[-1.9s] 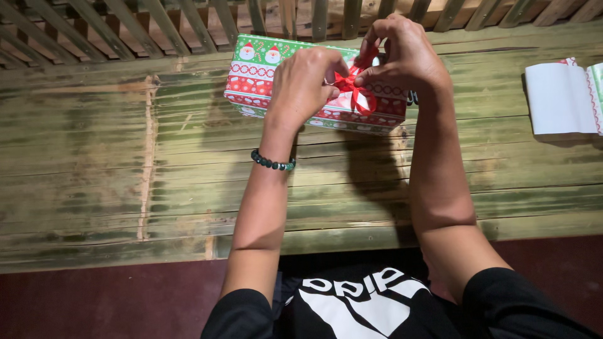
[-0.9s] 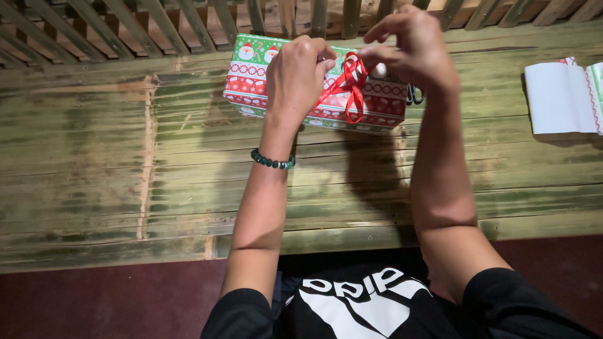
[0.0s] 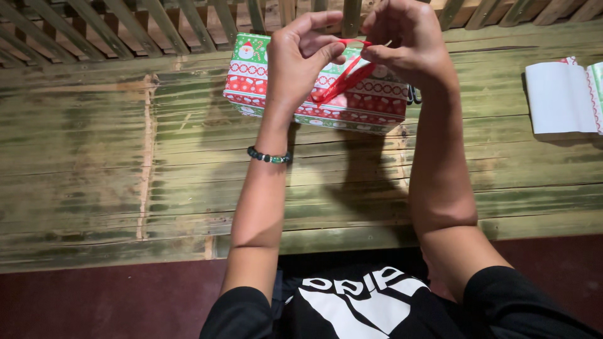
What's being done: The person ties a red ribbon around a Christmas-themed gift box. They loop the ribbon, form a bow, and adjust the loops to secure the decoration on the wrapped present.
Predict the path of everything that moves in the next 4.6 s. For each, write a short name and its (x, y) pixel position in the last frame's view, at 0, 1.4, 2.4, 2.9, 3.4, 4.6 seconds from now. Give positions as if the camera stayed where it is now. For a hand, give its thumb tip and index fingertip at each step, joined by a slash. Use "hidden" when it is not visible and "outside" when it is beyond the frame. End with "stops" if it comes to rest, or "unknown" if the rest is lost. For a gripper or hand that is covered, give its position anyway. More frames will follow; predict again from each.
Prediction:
red ribbon: (347, 73) (353, 64) (380, 38) (359, 50) (366, 63) (364, 49)
left hand: (344, 44)/(341, 14) (346, 33)/outside (381, 56)/(399, 17) (338, 38)/(358, 38) (350, 81)/(347, 78) (376, 68)/(376, 56)
right hand: (362, 52)/(370, 29) (360, 47)/(362, 46) outside/(448, 3) outside/(437, 18) outside/(439, 21) (396, 8)/(385, 16)

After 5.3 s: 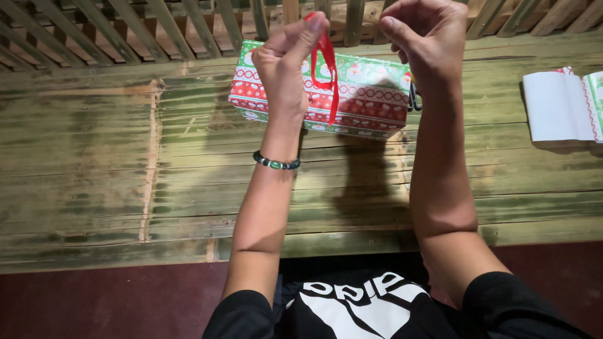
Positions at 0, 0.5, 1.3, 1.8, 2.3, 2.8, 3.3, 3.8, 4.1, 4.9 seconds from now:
red ribbon: (328, 57) (351, 72) (359, 42) (359, 48) (358, 72) (362, 77) (364, 69) (364, 70) (361, 59) (365, 62)
left hand: (316, 25)/(315, 17) (345, 36)/(344, 26) (347, 55)/(342, 39) (357, 57)/(360, 41) (355, 63)/(367, 33) (358, 68)/(363, 44) (361, 72)/(354, 70) (357, 79)/(353, 74) (354, 61)/(349, 61) (316, 82)/(310, 68)
right hand: (382, 18)/(384, 18) (349, 49)/(357, 41) (371, 43)/(373, 43) (367, 54)/(366, 42) (371, 74)/(372, 61) (372, 67)/(374, 59) (369, 65)/(375, 56) (371, 59)/(376, 48) (370, 52)/(376, 45) (400, 56)/(404, 48)

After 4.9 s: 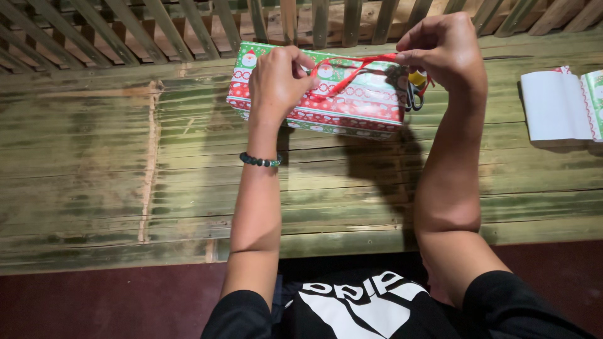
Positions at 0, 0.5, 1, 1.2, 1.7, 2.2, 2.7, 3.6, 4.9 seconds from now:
red ribbon: (364, 61) (358, 62) (346, 84) (343, 91) (345, 58) (358, 55) (361, 42) (360, 51) (357, 52)
left hand: (315, 81)/(308, 68) (292, 57)/(291, 55) (305, 59)/(304, 40) (334, 59)/(333, 46) (338, 61)/(337, 54) (335, 67)/(338, 39) (348, 53)/(349, 36) (347, 37)/(333, 18) (307, 47)/(310, 37)
right hand: (399, 56)/(403, 47) (402, 61)/(404, 52) (394, 73)/(394, 54) (363, 65)/(360, 47) (360, 51)/(357, 48) (375, 47)/(369, 66) (378, 43)/(373, 39) (361, 38)/(367, 30) (354, 44)/(358, 38)

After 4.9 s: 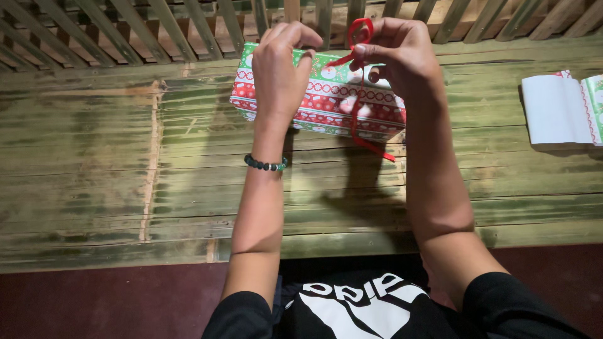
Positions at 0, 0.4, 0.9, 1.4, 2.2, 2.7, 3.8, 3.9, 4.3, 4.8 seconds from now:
red ribbon: (359, 56) (354, 57) (350, 63) (351, 50) (351, 55) (363, 53) (355, 50) (343, 49) (346, 46) (356, 62)
left hand: (310, 50)/(313, 40) (341, 69)/(342, 68) (342, 58)/(344, 58) (340, 59)/(340, 42) (357, 70)/(346, 20) (340, 47)/(344, 27) (348, 46)/(344, 45) (333, 34)/(335, 34) (340, 44)/(340, 43) (355, 64)/(353, 61)
right hand: (356, 48)/(360, 41) (355, 50)/(373, 28) (349, 58)/(370, 27) (352, 44)/(376, 16) (350, 52)/(370, 20) (362, 43)/(383, 5) (358, 43)/(374, 14) (357, 58)/(359, 28) (355, 43)/(345, 37) (369, 28)/(372, 33)

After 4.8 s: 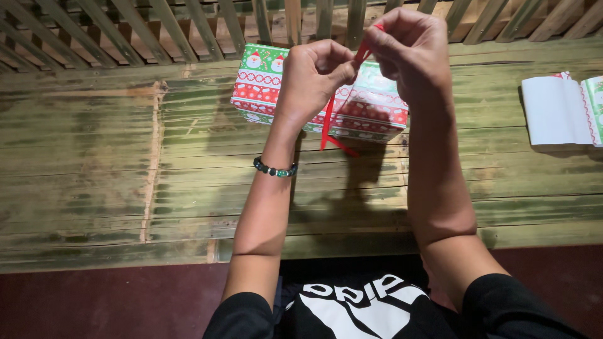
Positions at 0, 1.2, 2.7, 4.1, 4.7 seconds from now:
red ribbon: (357, 62) (374, 78) (381, 71) (360, 55) (358, 53)
left hand: (356, 65)/(354, 62) (365, 88)/(379, 72) (374, 71)/(381, 50) (359, 63)/(346, 28) (361, 61)/(338, 27)
right hand: (370, 28)/(372, 34) (415, 10)/outside (416, 13)/outside (419, 0)/outside (363, 46)/(373, 10)

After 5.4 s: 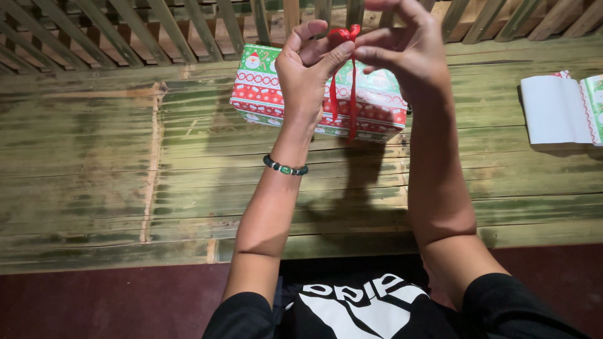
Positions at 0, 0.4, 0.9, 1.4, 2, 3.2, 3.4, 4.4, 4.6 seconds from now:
red ribbon: (350, 40) (343, 43) (347, 48) (364, 69) (346, 60) (343, 68) (359, 68) (361, 104) (352, 112)
left hand: (347, 47)/(327, 25) (335, 45)/(314, 24) (341, 47)/(320, 23) (353, 69)/(344, 36) (338, 66)/(340, 44) (314, 80)/(309, 71) (311, 86)/(307, 76) (357, 68)/(356, 30) (352, 57)/(344, 26)
right hand: (357, 52)/(369, 9) (361, 58)/(366, 17) (379, 59)/(376, 48) (368, 59)/(356, 48) (444, 5)/outside (398, 32)/(410, 21) (394, 39)/(405, 28) (366, 72)/(365, 41) (363, 60)/(365, 37)

